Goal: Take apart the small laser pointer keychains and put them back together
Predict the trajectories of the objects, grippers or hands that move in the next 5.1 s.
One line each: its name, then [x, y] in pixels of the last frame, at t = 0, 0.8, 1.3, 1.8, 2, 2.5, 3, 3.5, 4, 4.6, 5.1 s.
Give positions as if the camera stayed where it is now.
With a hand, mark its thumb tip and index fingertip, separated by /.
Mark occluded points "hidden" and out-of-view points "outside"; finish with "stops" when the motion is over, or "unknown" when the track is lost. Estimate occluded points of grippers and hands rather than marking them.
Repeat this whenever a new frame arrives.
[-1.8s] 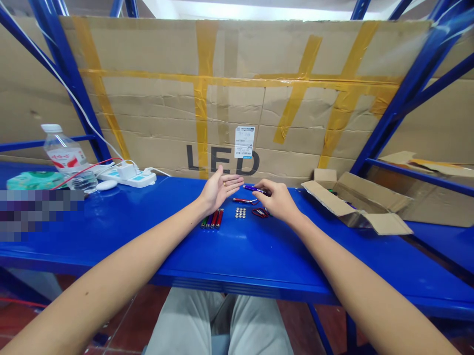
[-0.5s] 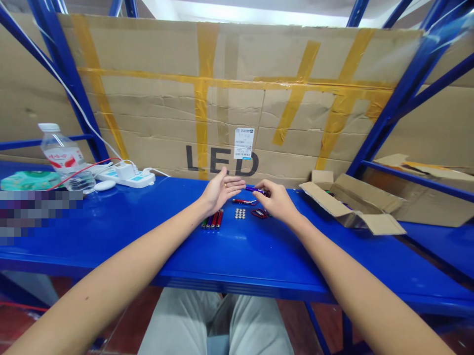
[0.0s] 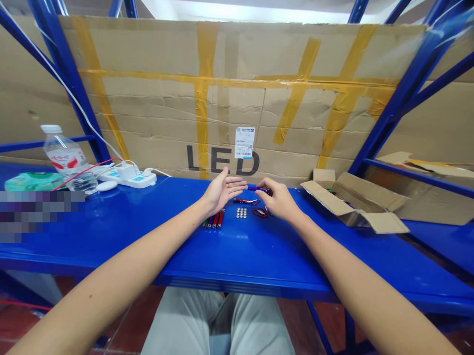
blue laser pointer: [255, 188] [257, 185] [257, 186] [257, 187] [258, 188] [255, 188] [248, 191] [246, 198] stops
red laser pointer: [221, 218] [221, 218] [221, 218] [221, 218] [221, 218] [221, 218] [221, 218] [221, 218] [221, 218] [221, 218] [226, 227]
left hand: [226, 166]/[244, 176] [224, 166]/[242, 176] [223, 166]/[242, 177] [225, 166]/[243, 179] [226, 167]/[244, 179] [245, 186]/[246, 186] [239, 190]/[239, 191] [237, 196]/[238, 197] [239, 201]/[241, 200] [226, 200]/[226, 203] [226, 206]/[224, 208]
right hand: [257, 191]/[256, 191] [259, 188]/[255, 186] [259, 188]/[255, 186] [257, 190]/[253, 187] [257, 190]/[252, 188] [256, 191]/[251, 189] [254, 193]/[251, 191] [254, 198]/[250, 199] [252, 201]/[248, 200] [244, 205]/[236, 208] [234, 221]/[224, 229]

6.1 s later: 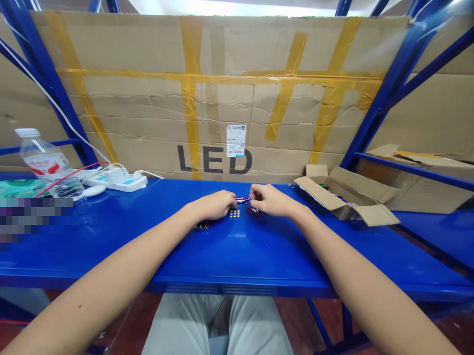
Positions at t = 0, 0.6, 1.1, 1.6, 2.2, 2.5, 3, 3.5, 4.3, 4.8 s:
small button battery: hidden [224, 206] [224, 206] [240, 196] [242, 194] hidden hidden hidden hidden hidden
small button battery: hidden [218, 208] [218, 208] hidden hidden hidden hidden [227, 205] [241, 193] hidden
left hand: [227, 205]/[237, 211] [221, 202]/[221, 204] [211, 203]/[213, 205] [239, 195]/[242, 196] [237, 194]/[244, 196] [230, 191]/[238, 192] [223, 205]/[225, 209] [222, 205]/[228, 209] [239, 194]/[241, 195] [240, 192]/[243, 191]
right hand: [254, 202]/[254, 202] [249, 201]/[244, 193] [247, 201]/[246, 201] [245, 202]/[243, 202] [245, 202]/[241, 201] stops

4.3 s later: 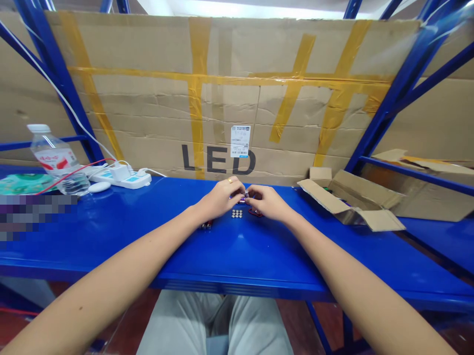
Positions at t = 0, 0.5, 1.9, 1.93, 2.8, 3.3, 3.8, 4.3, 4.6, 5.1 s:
red laser pointer: [248, 197] [249, 196] [245, 195] [245, 195] [249, 196] [246, 193] [248, 201] [227, 183] [227, 184] [238, 192]
end cap with keychain clip: hidden hidden hidden hidden hidden hidden hidden [251, 210] [252, 209] [246, 194]
left hand: [242, 194]/[244, 196] [243, 192]/[246, 192] [241, 192]/[243, 194] [241, 191]/[243, 193] [242, 193]/[245, 196] [242, 191]/[245, 192] [247, 210]/[251, 189] [232, 194]/[231, 171] [230, 190]/[232, 174] [244, 190]/[242, 193]
right hand: [246, 200]/[246, 201] [247, 200]/[244, 198] [247, 197]/[236, 196] [247, 197]/[235, 195] [241, 201]/[250, 196] [241, 196]/[247, 194] [242, 188]/[245, 193] [253, 214]/[253, 215] [253, 216]/[255, 219] [245, 191]/[248, 197]

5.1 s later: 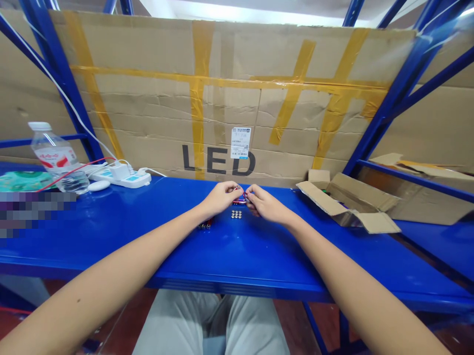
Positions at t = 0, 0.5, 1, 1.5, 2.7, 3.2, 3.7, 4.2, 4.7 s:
red laser pointer: [238, 193] [237, 195] [239, 200] [238, 197] [251, 190] [252, 190] [245, 195] stops
left hand: [244, 190]/[242, 194] [245, 191]/[238, 197] [247, 193]/[241, 196] [244, 191]/[241, 194] [217, 166]/[237, 177] [217, 165]/[237, 173] [213, 164]/[237, 171] [214, 162]/[240, 171] [212, 161]/[241, 173]
right hand: [246, 192]/[248, 198] [243, 197]/[237, 196] [248, 192]/[244, 192] [249, 194]/[244, 191] [253, 191]/[249, 197] [255, 191]/[248, 194] [247, 195]/[241, 199] stops

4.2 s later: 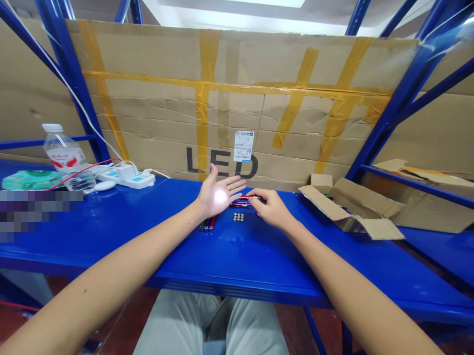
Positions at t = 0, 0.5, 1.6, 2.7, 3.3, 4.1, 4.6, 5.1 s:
left hand: [217, 165]/[242, 174] [215, 164]/[244, 176] [219, 166]/[245, 177] [239, 192]/[240, 192] [236, 196]/[236, 197] [225, 195]/[228, 197] [215, 209]/[216, 212] [217, 204]/[218, 207]
right hand: [250, 198]/[243, 201] [250, 199]/[243, 202] [249, 196]/[248, 202] [248, 194]/[243, 191] [255, 200]/[248, 201] [257, 199]/[247, 197] [227, 222]/[210, 223] [219, 228]/[215, 234]

